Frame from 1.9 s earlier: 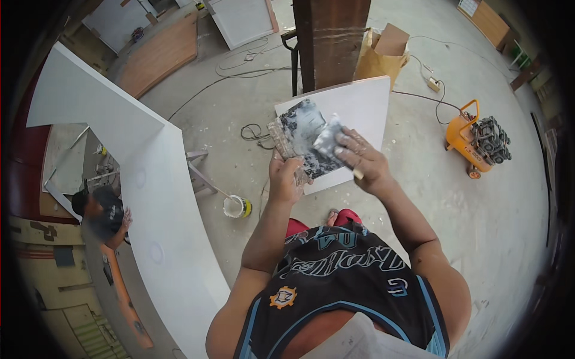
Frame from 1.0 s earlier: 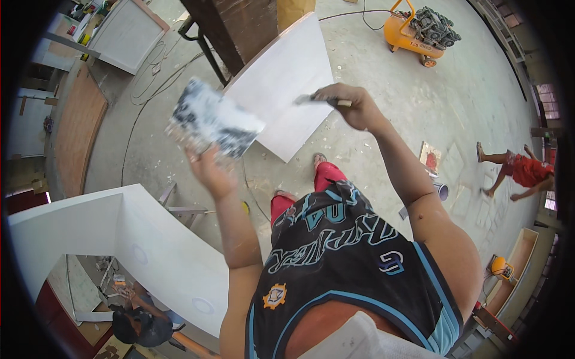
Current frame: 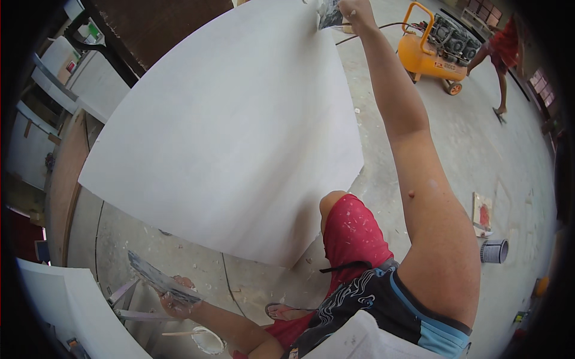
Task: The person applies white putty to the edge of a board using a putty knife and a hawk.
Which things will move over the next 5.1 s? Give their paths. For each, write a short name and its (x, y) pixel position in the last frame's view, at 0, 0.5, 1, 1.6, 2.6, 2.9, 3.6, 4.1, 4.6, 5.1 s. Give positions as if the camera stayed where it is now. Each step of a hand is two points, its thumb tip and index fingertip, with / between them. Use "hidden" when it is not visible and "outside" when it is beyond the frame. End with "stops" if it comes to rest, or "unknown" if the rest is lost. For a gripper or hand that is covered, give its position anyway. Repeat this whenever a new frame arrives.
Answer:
wide putty-smeared metal scraper (hawk): (164, 278) (168, 287) (162, 286) (159, 253) (213, 245) (212, 253) (206, 264) (178, 260) (153, 266) (152, 278)
putty knife with cream handle: (331, 13) (300, 5) (319, 7) (294, 12) (182, 83) (136, 135) (116, 202) (198, 278) (349, 50) (312, 41)
left hand: (167, 301)/(155, 281) (174, 305)/(163, 284) (168, 303)/(162, 285) (157, 273)/(152, 252) (205, 256)/(202, 238) (205, 261)/(203, 244) (201, 269)/(195, 250) (181, 278)/(177, 264) (157, 282)/(155, 267) (156, 288)/(154, 271)
right hand: (334, 6)/(335, 12) outside outside outside (178, 87)/(189, 73) (136, 142)/(142, 130) (117, 211)/(116, 194) (217, 280)/(193, 286) (353, 53)/(355, 52) (327, 42)/(325, 36)

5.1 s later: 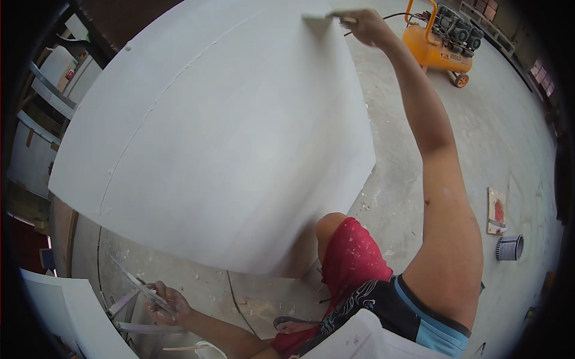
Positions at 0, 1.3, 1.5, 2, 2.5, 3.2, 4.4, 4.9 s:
wide putty-smeared metal scraper (hawk): (144, 287) (221, 246) (219, 251) (169, 293) (167, 277) (164, 281) (170, 293) (168, 277)
putty knife with cream handle: (325, 19) (132, 159) (116, 206) (203, 266) outside (84, 199) (281, 264) (357, 19)
left hand: (148, 298)/(146, 280) (211, 257)/(207, 244) (208, 262)/(204, 248) (165, 302)/(164, 294) (164, 295)/(160, 277) (162, 299)/(157, 279) (182, 313)/(151, 301) (168, 299)/(159, 283)
right hand: (342, 19)/(339, 14) (135, 169)/(148, 154) (125, 218)/(133, 204) (241, 258)/(200, 271) outside (99, 210)/(97, 196) (301, 253)/(277, 256) (353, 21)/(349, 14)

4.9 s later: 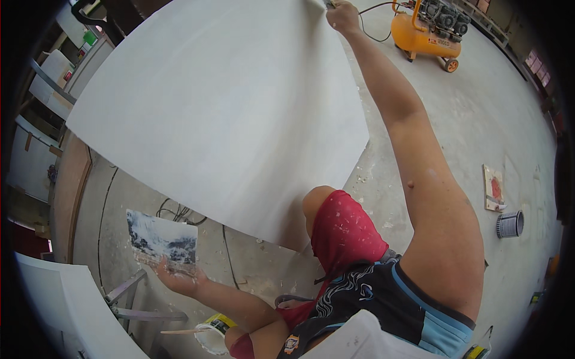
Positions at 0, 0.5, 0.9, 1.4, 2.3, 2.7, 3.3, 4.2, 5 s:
wide putty-smeared metal scraper (hawk): (164, 241) (162, 250) (183, 252) (228, 225) (252, 215) (243, 220) (173, 248) (207, 229) (216, 211)
putty knife with cream handle: (329, 5) (331, 12) (303, 8) (261, 23) (153, 143) (139, 188) (235, 165) outside (151, 106)
left hand: (162, 261)/(155, 250) (163, 267)/(156, 257) (178, 265)/(172, 253) (219, 240)/(214, 216) (237, 215)/(214, 188) (228, 228)/(217, 200) (170, 266)/(160, 244) (205, 237)/(195, 215) (207, 227)/(201, 205)
right hand: (326, 7)/(323, 2) (337, 2)/(335, 4) outside (262, 9)/(262, 11) (159, 151)/(162, 143) (149, 195)/(151, 184) (268, 170)/(237, 166) outside (166, 118)/(164, 111)

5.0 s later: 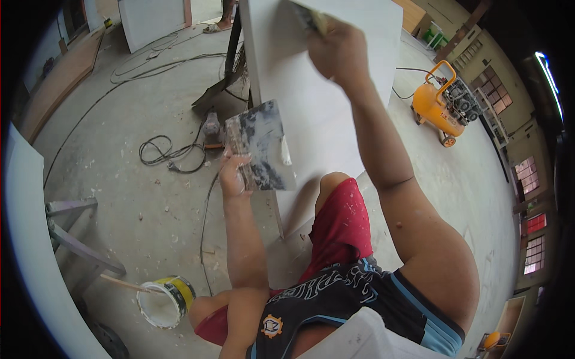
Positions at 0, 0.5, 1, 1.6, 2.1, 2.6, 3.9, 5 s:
wide putty-smeared metal scraper (hawk): (261, 148) (227, 145) (227, 142) (195, 155) (192, 166) (275, 169) (198, 162) hidden
putty knife with cream handle: (308, 18) (270, 110) (346, 145) (386, 64) (391, 65) (380, 57) (310, 130) (163, 230)
left hand: (243, 159)/(245, 136) (221, 154)/(214, 127) (215, 157)/(190, 136) (187, 168)/(166, 153) (181, 177)/(170, 160) (261, 177)/(262, 156) (177, 173)/(184, 162) unknown
right hand: (316, 35)/(310, 29) (304, 104)/(281, 96) (365, 146)/(354, 135) (390, 73)/(389, 71) (398, 63)/(398, 64) (381, 56)/(381, 58) (338, 145)/(318, 130) (161, 223)/(161, 219)

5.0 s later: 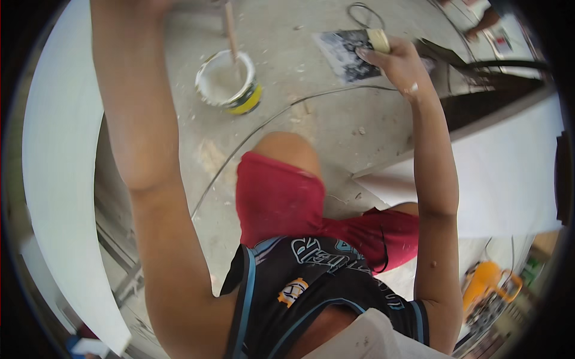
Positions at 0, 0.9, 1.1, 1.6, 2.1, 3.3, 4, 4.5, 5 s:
wide putty-smeared metal scraper (hawk): hidden (203, 146) (204, 151) (203, 132) (225, 94) (221, 91) (211, 109) (252, 41) (380, 99)
putty knife with cream handle: (350, 54) (213, 65) (221, 60) (267, 19) outside outside (213, 60) (315, 82) (408, 118)
wooden stirring stick: (232, 38) (215, 50) (229, 42) (247, 51) (254, 22) (275, 7) (234, 28) (243, 37) (251, 47)
right hand: (363, 50)/(361, 48) (219, 63)/(216, 58) (229, 56)/(230, 53) (269, 17)/(278, 19) unknown

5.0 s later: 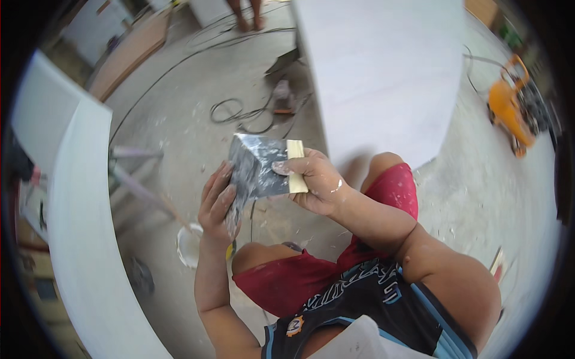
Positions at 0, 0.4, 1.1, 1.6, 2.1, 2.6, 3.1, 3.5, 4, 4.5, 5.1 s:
wide putty-smeared metal scraper (hawk): (239, 184) (331, 124) (436, 90) (449, 125) (376, 106) (286, 83) (306, 146) (341, 159) (349, 158) (352, 159) (313, 157)
putty knife with cream handle: (270, 166) (379, 120) (453, 107) (460, 127) (477, 89) (468, 69) (465, 52) (448, 45) (402, 43) (338, 59) (477, 57)
left hand: (235, 192)/(236, 177) (317, 139)/(329, 126) (430, 110)/(425, 81) (433, 131)/(453, 120) (368, 124)/(374, 106) (295, 105)/(266, 76) (301, 149)/(295, 126) (327, 160)/(329, 132) (333, 161)/(339, 133) (335, 162)/(342, 147) (309, 159)/(316, 146)
right hand: (285, 166)/(278, 156) (393, 126)/(383, 113) (454, 122)/(457, 106) (461, 131)/(455, 118) (483, 94)/(480, 90) (474, 61)/(472, 61) (469, 49)/(469, 47) (449, 44)/(451, 47) (403, 49)/(401, 46) (345, 75)/(340, 63) (478, 59)/(479, 56)

